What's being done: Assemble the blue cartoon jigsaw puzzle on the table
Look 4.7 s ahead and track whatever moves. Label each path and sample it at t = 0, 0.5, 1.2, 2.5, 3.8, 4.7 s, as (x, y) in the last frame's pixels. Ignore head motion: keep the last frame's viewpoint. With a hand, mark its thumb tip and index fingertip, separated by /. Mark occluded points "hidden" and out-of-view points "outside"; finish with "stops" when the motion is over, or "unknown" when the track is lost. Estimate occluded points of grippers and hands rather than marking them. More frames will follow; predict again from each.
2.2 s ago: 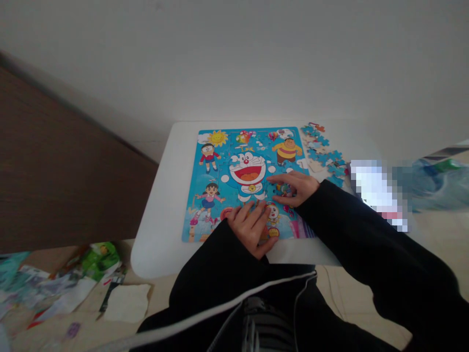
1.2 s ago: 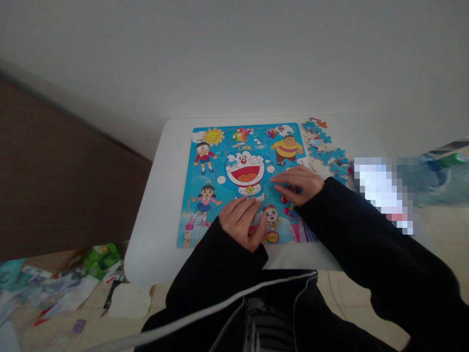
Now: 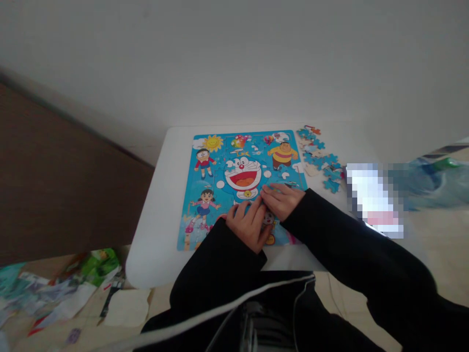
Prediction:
blue and white jigsaw piece: (331, 160) (331, 160) (328, 166) (239, 211) (239, 201) (239, 206)
left hand: (273, 223)/(266, 205) (270, 223)/(265, 204) (242, 231)/(236, 211) (236, 226)/(234, 213) (236, 225)/(236, 211) (240, 227)/(240, 213)
right hand: (266, 197)/(260, 195) (272, 201)/(265, 193) (318, 167)/(318, 158) (243, 213)/(246, 212) (249, 197)/(249, 193) (246, 210)/(243, 202)

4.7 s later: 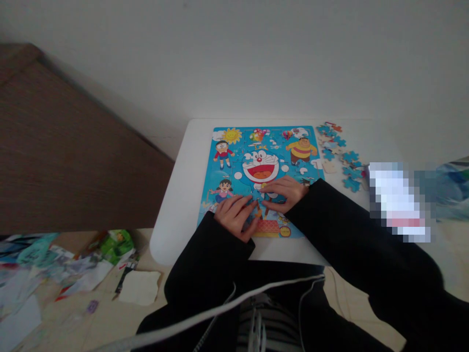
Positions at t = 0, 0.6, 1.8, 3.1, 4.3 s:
left hand: (256, 216)/(257, 203) (256, 216)/(257, 202) (265, 215)/(263, 202) (282, 216)/(286, 200) (287, 220)/(288, 212)
right hand: (263, 201)/(259, 193) (266, 195)/(259, 190) (266, 195)/(258, 187) (311, 180)/(307, 173) (330, 127)/(335, 123)

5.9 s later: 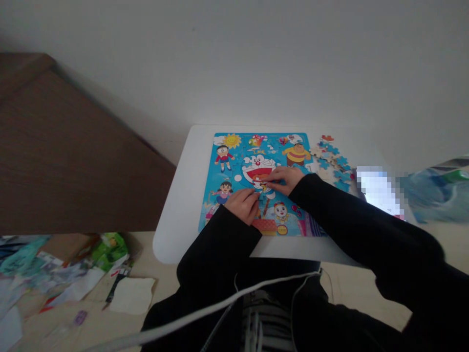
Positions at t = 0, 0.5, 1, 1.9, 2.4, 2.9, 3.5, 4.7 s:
jigsaw piece with yellow-green patch: hidden hidden hidden hidden hidden hidden (317, 151) (280, 185)
left hand: (258, 199)/(260, 194) (257, 202)/(260, 198) (257, 200)/(262, 195) (254, 216)/(256, 203) (253, 214)/(256, 203) (259, 210)/(258, 195) (259, 210)/(258, 194) (281, 199)/(278, 184)
right hand: (266, 184)/(260, 181) (265, 186)/(259, 185) (261, 188)/(260, 185) (261, 189)/(258, 185) (260, 202)/(253, 188) (283, 185)/(274, 173) (315, 156)/(313, 149) (286, 185)/(277, 183)

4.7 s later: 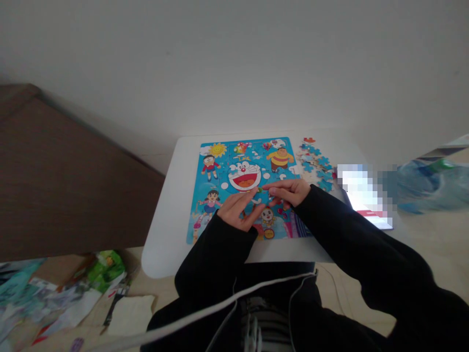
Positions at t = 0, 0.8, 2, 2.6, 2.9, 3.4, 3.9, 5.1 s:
jigsaw piece with yellow-green patch: (261, 191) (220, 186) (234, 151) (235, 151) (234, 151) (235, 152) (236, 151) (231, 153)
left hand: (262, 204)/(258, 190) (222, 192)/(222, 179) (227, 155)/(231, 150) (229, 158)/(233, 152) (229, 156)/(232, 152) (233, 159)/(232, 153) (232, 159)/(232, 156) (229, 156)/(229, 157)
right hand: (266, 190)/(259, 188) (264, 192)/(257, 189) (264, 198)/(256, 198) (264, 199)/(256, 198) (264, 198)/(256, 198) (265, 199)/(256, 198) (264, 199)/(256, 198) (234, 155)/(233, 157)

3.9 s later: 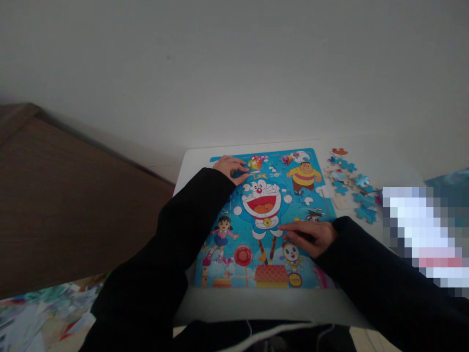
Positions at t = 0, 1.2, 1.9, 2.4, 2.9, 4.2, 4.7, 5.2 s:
blue and pink jigsaw piece: hidden hidden hidden hidden (337, 160) (330, 166) (309, 194) (303, 197)
left hand: (247, 175)/(246, 171) (242, 172)/(242, 172) (240, 179)/(245, 173) (244, 178)/(247, 169) (245, 178)/(248, 168) (235, 258)/(238, 233) (280, 238)/(284, 218) (260, 303)/(260, 272)
right hand: (289, 233)/(277, 229) (248, 171)/(248, 173) (248, 174)/(245, 168) (324, 150)/(318, 147) (330, 165)/(335, 158) (330, 170)/(330, 165) (305, 195)/(303, 190) (305, 196)/(303, 191)

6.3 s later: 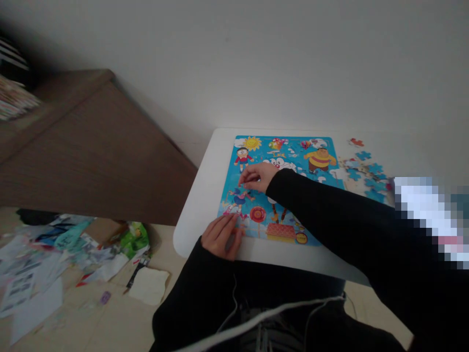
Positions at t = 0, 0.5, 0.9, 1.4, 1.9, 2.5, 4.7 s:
blue and pink jigsaw piece: (241, 188) (234, 201) (238, 204) (238, 206) (238, 201) (238, 201) (240, 196)
left hand: (237, 231)/(240, 217) (232, 206)/(232, 197) (227, 206)/(231, 202) (228, 207)/(225, 199) (233, 202)/(234, 197) (231, 203)/(235, 195) (244, 244)/(246, 219)
right hand: (247, 189)/(242, 185) (238, 208)/(232, 204) (249, 202)/(242, 201) (250, 204)/(243, 203) (250, 203)/(242, 203) (243, 208)/(235, 202) (444, 177)/(442, 169)

